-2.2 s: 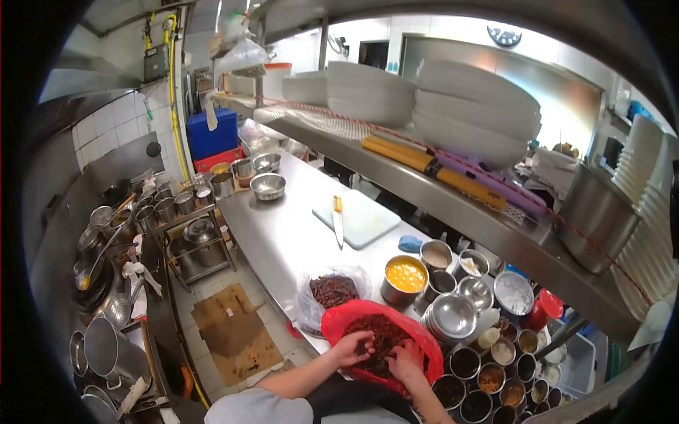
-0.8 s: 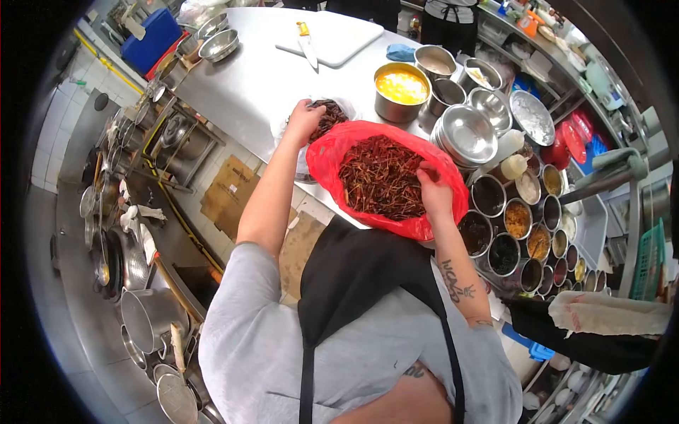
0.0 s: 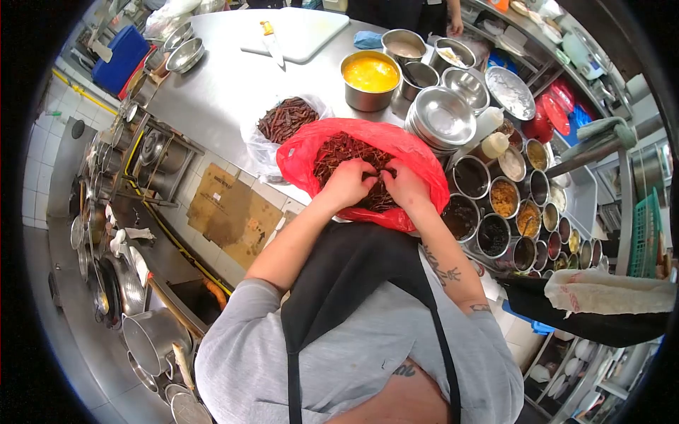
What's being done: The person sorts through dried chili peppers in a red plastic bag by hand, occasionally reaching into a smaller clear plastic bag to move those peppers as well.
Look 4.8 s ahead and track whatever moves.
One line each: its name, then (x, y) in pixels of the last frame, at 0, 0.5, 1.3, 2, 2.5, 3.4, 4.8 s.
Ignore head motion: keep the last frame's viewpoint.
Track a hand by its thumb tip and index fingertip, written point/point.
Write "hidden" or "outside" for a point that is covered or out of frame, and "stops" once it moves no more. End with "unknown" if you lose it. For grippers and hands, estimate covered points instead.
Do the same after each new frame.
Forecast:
handful of dried chilies: (369, 175) (370, 168) (369, 183) (350, 178) (360, 177) (340, 177) (358, 167)
left hand: (375, 179)/(373, 170) (374, 167)/(379, 164) (373, 184)/(371, 187) (364, 177)/(362, 177) (369, 182)/(366, 190) (338, 155)/(344, 160) (366, 162)/(369, 157)
right hand: (384, 174)/(389, 169) (372, 172)/(371, 170) (373, 182)/(370, 182) (379, 186)/(375, 176) (376, 175)/(372, 171) (371, 185)/(363, 167) (384, 166)/(382, 162)

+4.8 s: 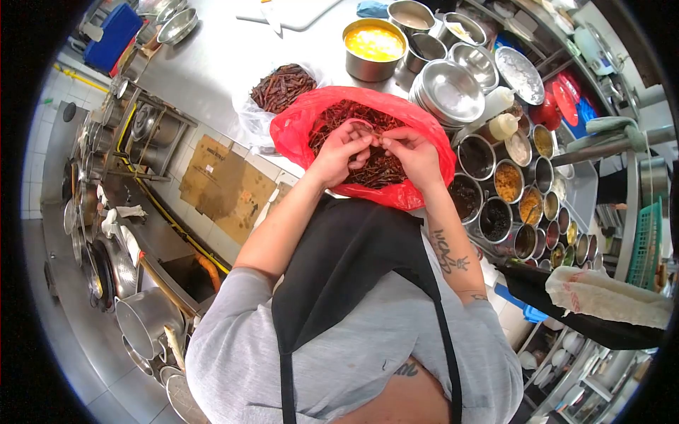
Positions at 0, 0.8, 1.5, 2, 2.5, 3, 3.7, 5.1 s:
handful of dried chilies: (358, 139) (350, 133) (365, 140) (345, 129) (337, 133) (360, 144) (361, 151) (358, 150)
left hand: (367, 134)/(370, 129) (357, 110)/(359, 120) (379, 145)/(377, 139) (360, 125)/(360, 128) (358, 135)/(356, 138) (375, 148)/(374, 144) (378, 161)/(375, 157) (373, 155)/(372, 158)
right hand: (386, 139)/(384, 135) (390, 137)/(386, 132) (383, 139)/(382, 138) (381, 147)/(382, 139) (387, 140)/(388, 138) (392, 143)/(385, 141) (382, 156)/(380, 150) (388, 154)/(388, 151)

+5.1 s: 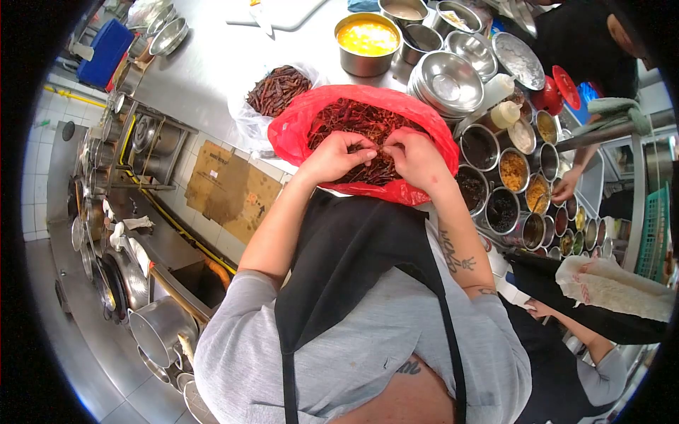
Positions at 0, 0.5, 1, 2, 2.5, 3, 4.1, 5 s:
handful of dried chilies: (358, 148) (363, 154) (351, 147) (357, 143) (365, 142) (364, 130) (340, 141) (352, 148)
left hand: (374, 153)/(373, 155) (377, 164)/(375, 167) (359, 129)/(372, 137) (372, 128)/(368, 139) (380, 146)/(378, 140) (384, 128)/(379, 135) (348, 116)/(344, 129) (362, 130)/(360, 134)
right hand: (389, 150)/(389, 148) (386, 161)/(382, 160) (392, 176)/(381, 158) (399, 133)/(398, 133) (391, 142)/(396, 143) (382, 139)/(383, 139) (390, 160)/(396, 156) (401, 178)/(393, 165)

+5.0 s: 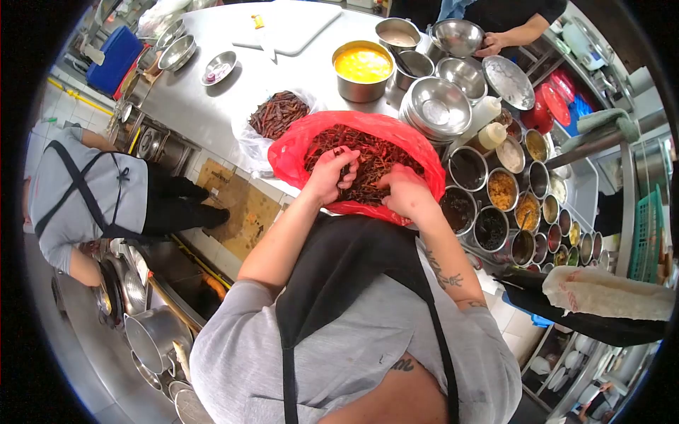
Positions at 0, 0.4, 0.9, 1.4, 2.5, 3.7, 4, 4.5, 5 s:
handful of dried chilies: (345, 170) (354, 166) (352, 160) (356, 175) (354, 169) (343, 172) (327, 154) (265, 98) hidden
left hand: (354, 153)/(352, 157) (373, 165)/(372, 168) (367, 155)/(369, 158) (366, 154)/(365, 168) (371, 175)/(371, 169) (347, 154)/(352, 159) (348, 156)/(342, 160) (281, 96)/(277, 100) (305, 159)/(281, 140)
right hand: (390, 199)/(383, 187) (379, 167)/(376, 161) (372, 168)/(373, 166) (374, 179)/(375, 177) (389, 179)/(394, 174) (395, 200)/(395, 175) (385, 172)/(392, 146) (327, 189)/(312, 154) (377, 146)/(384, 127)

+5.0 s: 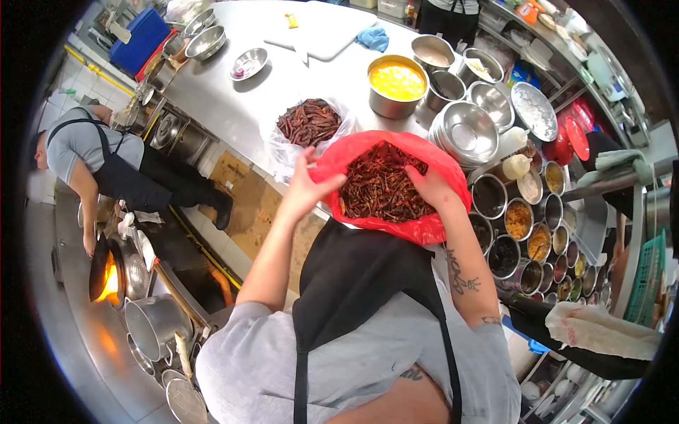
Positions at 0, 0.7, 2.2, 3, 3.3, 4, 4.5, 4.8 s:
red plastic bag of dried chilies: (389, 187) (421, 190) (392, 187) stops
handful of dried chilies: hidden hidden hidden (404, 179) (389, 178) (393, 190) (375, 188) (372, 192)
left hand: (335, 173)/(311, 149) (375, 167)/(385, 154) (380, 196)/(386, 171) (407, 185)/(411, 177) (406, 185)/(405, 186) (402, 176)/(403, 185) (386, 171)/(386, 179) (385, 172)/(385, 182)
right hand: (407, 167)/(415, 148) (374, 207)/(372, 171) (426, 193)/(426, 170) (420, 186)/(418, 183) (416, 189)/(415, 188) (406, 191)/(407, 193) (420, 196)/(424, 189) (416, 207)/(424, 207)

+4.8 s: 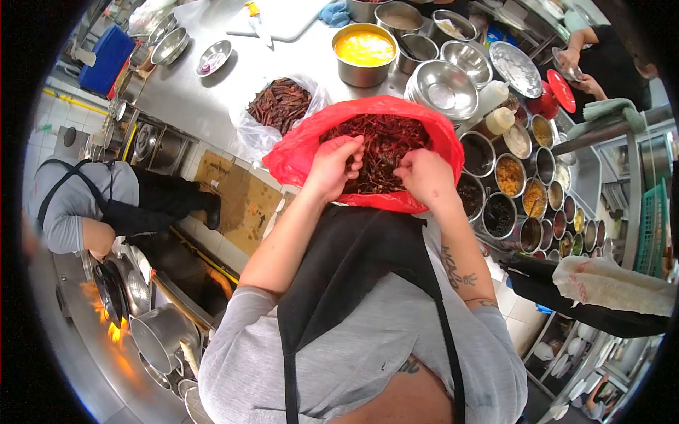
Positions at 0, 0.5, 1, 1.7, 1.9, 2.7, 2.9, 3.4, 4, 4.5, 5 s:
handful of dried chilies: (349, 161) (356, 155) (353, 156) (342, 170) (341, 167) (358, 152) (358, 154) (339, 146) (357, 161) (355, 168) (339, 175)
left hand: (359, 139)/(361, 149) (357, 134)/(361, 143) (377, 163)/(371, 159) (355, 154)/(357, 162) (353, 142)/(350, 151) (375, 159)/(372, 153) (375, 162)/(374, 158) (357, 146)/(352, 150) (368, 166)/(367, 158) (370, 173)/(372, 170) (351, 152)/(351, 155)
right hand: (398, 171)/(407, 170) (382, 166)/(384, 162) (401, 173)/(407, 176) (401, 145)/(396, 139) (382, 127)/(383, 118) (376, 144)/(377, 151) (378, 144)/(379, 155) (381, 141)/(377, 135) (379, 156)/(379, 155) (387, 155)/(387, 154) (379, 126)/(371, 119)

